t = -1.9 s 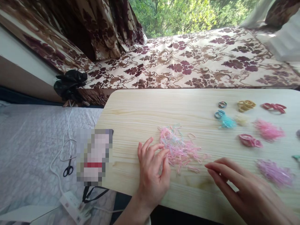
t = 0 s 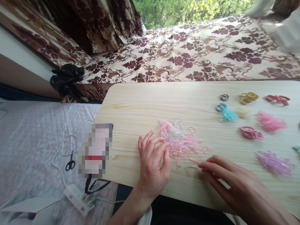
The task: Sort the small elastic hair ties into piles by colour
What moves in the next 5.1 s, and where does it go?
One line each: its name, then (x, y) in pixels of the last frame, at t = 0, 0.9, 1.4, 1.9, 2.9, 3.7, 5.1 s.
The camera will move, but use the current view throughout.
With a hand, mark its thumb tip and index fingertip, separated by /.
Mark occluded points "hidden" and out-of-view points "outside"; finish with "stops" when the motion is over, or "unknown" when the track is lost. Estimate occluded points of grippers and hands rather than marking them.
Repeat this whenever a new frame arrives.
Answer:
pale pink small elastic hair tie: (194, 167) (241, 157) (262, 109) hidden hidden hidden hidden
right hand: (204, 172)/(197, 169) (247, 161)/(246, 166) (265, 107)/(265, 114) (277, 140)/(268, 137) (197, 167)/(188, 166) (196, 165)/(186, 159) (199, 166)/(198, 171)

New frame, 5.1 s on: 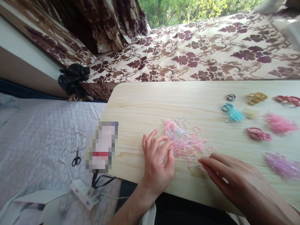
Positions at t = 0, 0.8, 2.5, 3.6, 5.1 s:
right hand: (203, 166)/(203, 170) (199, 160)/(201, 170) unknown

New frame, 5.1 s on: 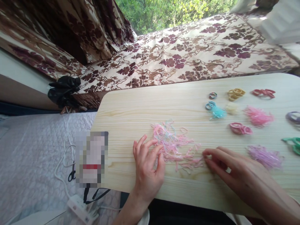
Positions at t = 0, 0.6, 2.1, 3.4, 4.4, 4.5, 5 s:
translucent pinkish small elastic hair tie: (203, 156) (215, 160) hidden hidden hidden hidden hidden
left hand: (158, 153)/(164, 147) (158, 152)/(164, 147) (166, 160)/(174, 153) (180, 177)/(184, 167) (188, 181)/(189, 162) (187, 180)/(188, 162) (185, 180)/(187, 163)
right hand: (209, 157)/(205, 158) (217, 159)/(218, 165) (234, 174)/(222, 164) (210, 176)/(198, 173) (211, 169)/(200, 166) (207, 169)/(197, 166) (204, 171)/(197, 169)

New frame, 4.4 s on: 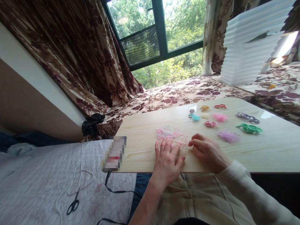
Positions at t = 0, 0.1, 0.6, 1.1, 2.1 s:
right hand: (194, 145)/(188, 147) (192, 145)/(187, 148) (191, 147)/(187, 149) (187, 145)/(186, 148) (187, 142)/(189, 148)

